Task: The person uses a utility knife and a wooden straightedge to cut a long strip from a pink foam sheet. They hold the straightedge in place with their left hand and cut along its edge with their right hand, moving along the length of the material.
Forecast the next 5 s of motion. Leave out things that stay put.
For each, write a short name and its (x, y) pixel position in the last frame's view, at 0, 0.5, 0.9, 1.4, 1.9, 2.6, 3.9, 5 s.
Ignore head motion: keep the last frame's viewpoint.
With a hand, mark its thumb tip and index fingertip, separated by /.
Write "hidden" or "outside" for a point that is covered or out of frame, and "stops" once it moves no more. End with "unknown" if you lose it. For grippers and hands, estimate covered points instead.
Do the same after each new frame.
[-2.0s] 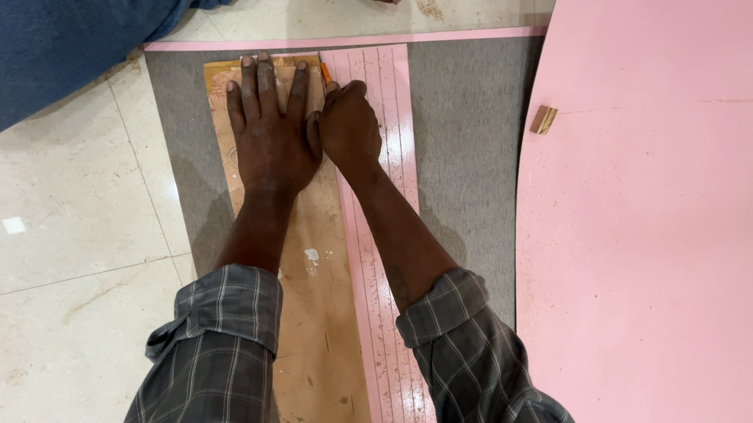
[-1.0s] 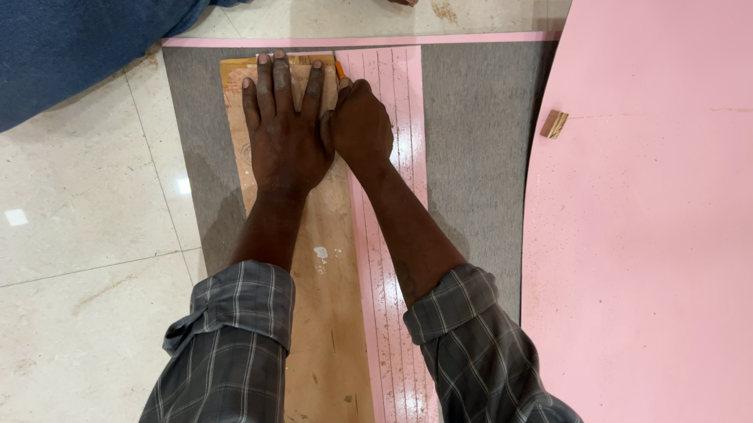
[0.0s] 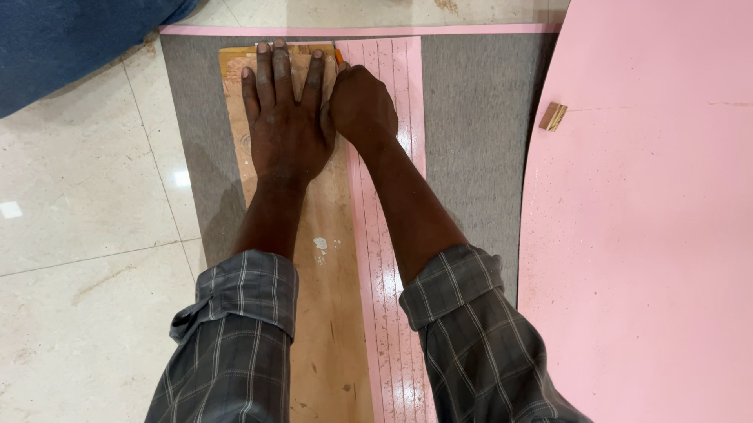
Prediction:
orange utility knife: (340, 59) (341, 61) (343, 120) (344, 61) stops
right hand: (343, 71)/(343, 93) (344, 75)/(344, 99) (350, 134)/(352, 152) (349, 73)/(348, 95) (347, 69)/(347, 98) (342, 70)/(339, 97) (349, 71)/(343, 105) (347, 68)/(345, 102)

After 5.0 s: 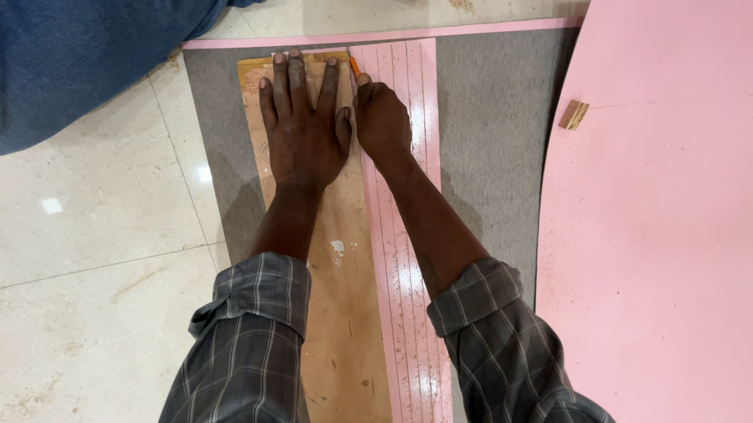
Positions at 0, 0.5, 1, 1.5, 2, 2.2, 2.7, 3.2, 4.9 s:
orange utility knife: (355, 68) (355, 72) (364, 166) (381, 170) (355, 88) (357, 102) (375, 270) (310, 351) (389, 366)
left hand: (344, 105)/(329, 57) (342, 107)/(329, 59) (344, 108)/(329, 59) (344, 108)/(333, 60) (344, 106)/(329, 60) (344, 104)/(329, 60) (336, 111)/(327, 66) (341, 109)/(328, 72) unknown
right hand: (362, 74)/(361, 107) (360, 80)/(359, 110) (372, 176)/(370, 196) (391, 184)/(384, 210) (363, 92)/(359, 128) (364, 110)/(360, 142) (383, 283)/(382, 299) (323, 361)/(330, 350) (398, 372)/(397, 394)

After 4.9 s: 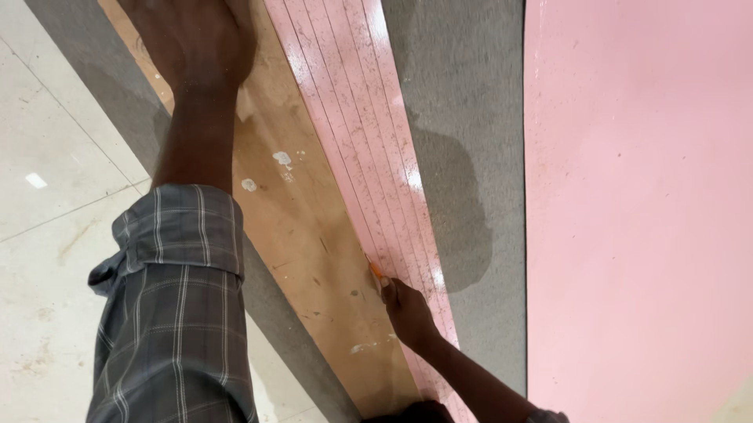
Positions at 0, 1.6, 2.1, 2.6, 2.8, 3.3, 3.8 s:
orange utility knife: (378, 273) (393, 303) (299, 313) (299, 314) (308, 313) (358, 332) (353, 205)
right hand: (386, 277)/(390, 297) (398, 318)/(401, 327) (310, 312)/(323, 302) (313, 312)/(322, 306) (312, 313)/(318, 302) (370, 342)/(371, 333) (363, 213)/(355, 233)

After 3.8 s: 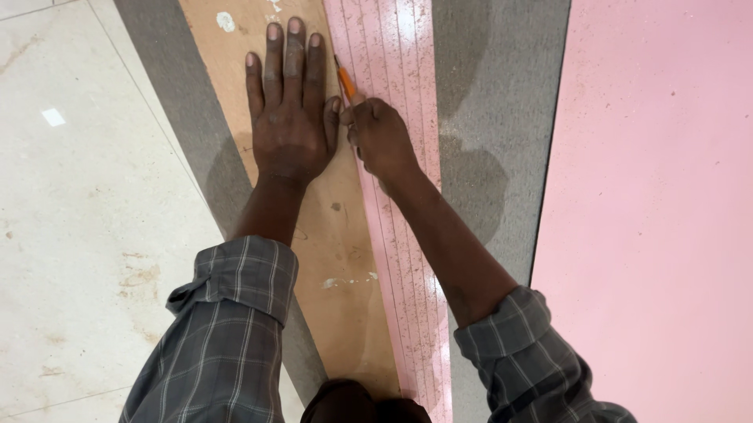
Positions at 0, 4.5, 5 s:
orange utility knife: (347, 83) (397, 356) (428, 347)
left hand: (331, 88)/(312, 35) (343, 191)/(328, 161) (375, 314)/(355, 289)
right hand: (357, 95)/(345, 124) (402, 367)/(404, 364) (421, 358)/(431, 355)

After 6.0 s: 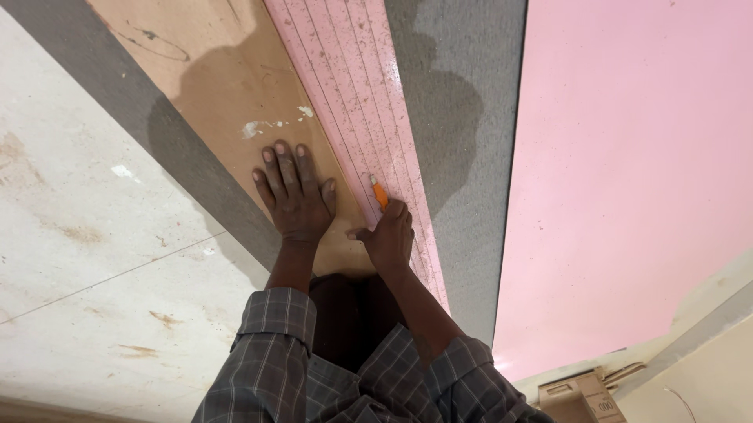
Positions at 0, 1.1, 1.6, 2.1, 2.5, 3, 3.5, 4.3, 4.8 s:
orange utility knife: (380, 194) (363, 225) (357, 228) (357, 235) stops
left hand: (329, 178)/(299, 147) (328, 177)/(298, 148) (327, 181)/(305, 160) (326, 181)/(307, 170) (327, 180)/(303, 163) (338, 196)/(311, 175) (341, 194)/(319, 174) (335, 191)/(315, 172) (334, 191)/(314, 173)
right hand: (349, 234)/(387, 206) (351, 234)/(375, 225) (358, 232)/(370, 226) (358, 239)/(370, 231) (356, 240)/(370, 231) (360, 244)/(370, 234) stops

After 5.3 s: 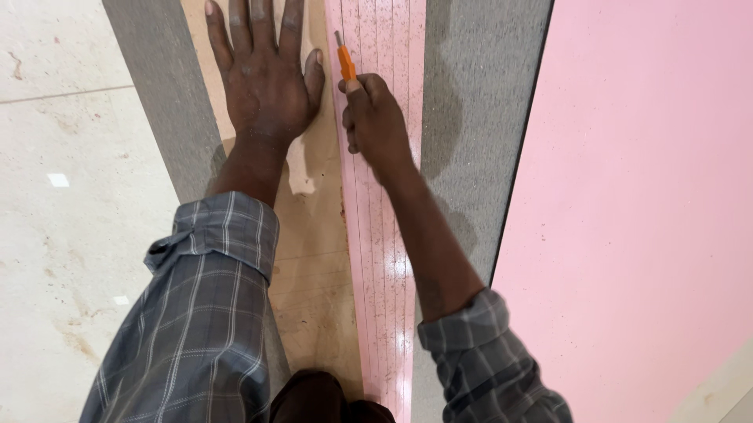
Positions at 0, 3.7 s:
orange utility knife: (347, 65) (360, 193)
left hand: (312, 53)/outside (305, 59)/(284, 14)
right hand: (353, 82)/(343, 92) (371, 210)/(359, 222)

